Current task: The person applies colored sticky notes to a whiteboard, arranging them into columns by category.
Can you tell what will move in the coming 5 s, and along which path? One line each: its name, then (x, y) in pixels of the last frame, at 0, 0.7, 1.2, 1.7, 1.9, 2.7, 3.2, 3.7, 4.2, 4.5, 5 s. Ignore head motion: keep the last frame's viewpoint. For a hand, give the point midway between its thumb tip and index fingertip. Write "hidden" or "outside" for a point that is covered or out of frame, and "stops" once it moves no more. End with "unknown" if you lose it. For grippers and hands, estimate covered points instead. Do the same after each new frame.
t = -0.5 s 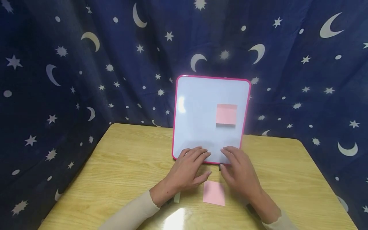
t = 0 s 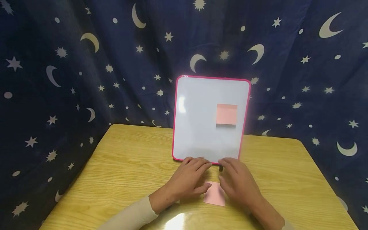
left hand: (212, 175) (210, 193) (209, 197) (208, 199) (207, 199) (212, 200) (208, 197) (210, 197) (209, 192) (210, 193) (215, 196)
right hand: (222, 170) (218, 191) (217, 195) (217, 197) (216, 198) (217, 200) (218, 198) (221, 198) (218, 192) (217, 191) (216, 187)

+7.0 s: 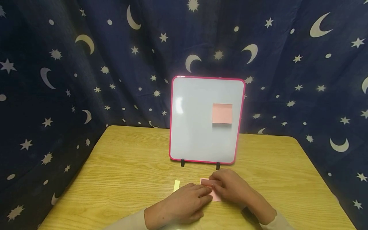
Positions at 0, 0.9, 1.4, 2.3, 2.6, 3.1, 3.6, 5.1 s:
pink square sticky note: (210, 183) (209, 182) (209, 180) (209, 177) (209, 176) (209, 175) (209, 174) (211, 165)
right hand: (213, 186) (214, 186) (215, 183) (215, 178) (215, 177) (215, 175) (216, 175) (216, 168)

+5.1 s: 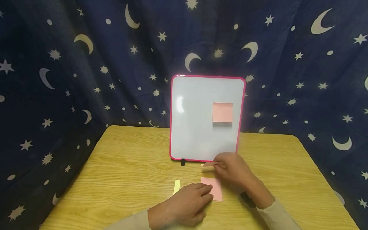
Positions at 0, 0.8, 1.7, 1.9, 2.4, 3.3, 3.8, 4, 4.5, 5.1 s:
pink square sticky note: (211, 165) (214, 154) (218, 147) (219, 146) (220, 143) stops
right hand: (217, 167) (222, 159) (225, 151) (226, 150) (226, 146) stops

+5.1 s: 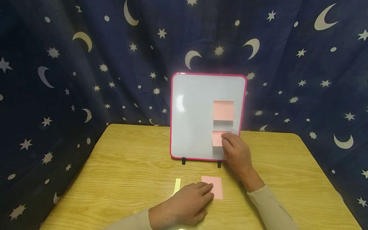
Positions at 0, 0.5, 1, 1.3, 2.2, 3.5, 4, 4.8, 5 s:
left hand: (209, 206) (210, 205) (209, 205) (209, 205) (209, 205) (217, 158) (220, 151) (225, 148) unknown

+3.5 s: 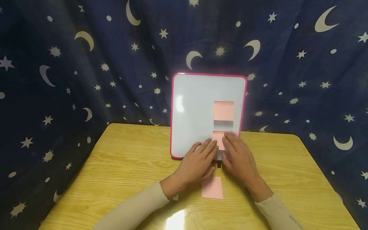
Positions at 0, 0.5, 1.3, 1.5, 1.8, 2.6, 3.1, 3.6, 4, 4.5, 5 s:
left hand: (217, 158) (221, 151) (225, 149) unknown

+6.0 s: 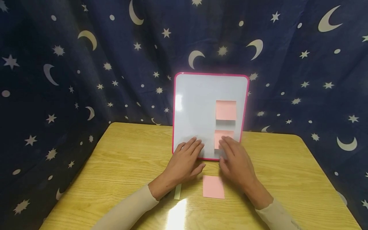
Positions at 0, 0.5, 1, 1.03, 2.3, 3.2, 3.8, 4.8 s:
left hand: (205, 155) (198, 161) (192, 168) (192, 169) (181, 185) (178, 189) stops
right hand: (223, 150) (217, 154) (210, 158) (210, 159) (192, 176) (183, 186) (179, 195) (181, 190)

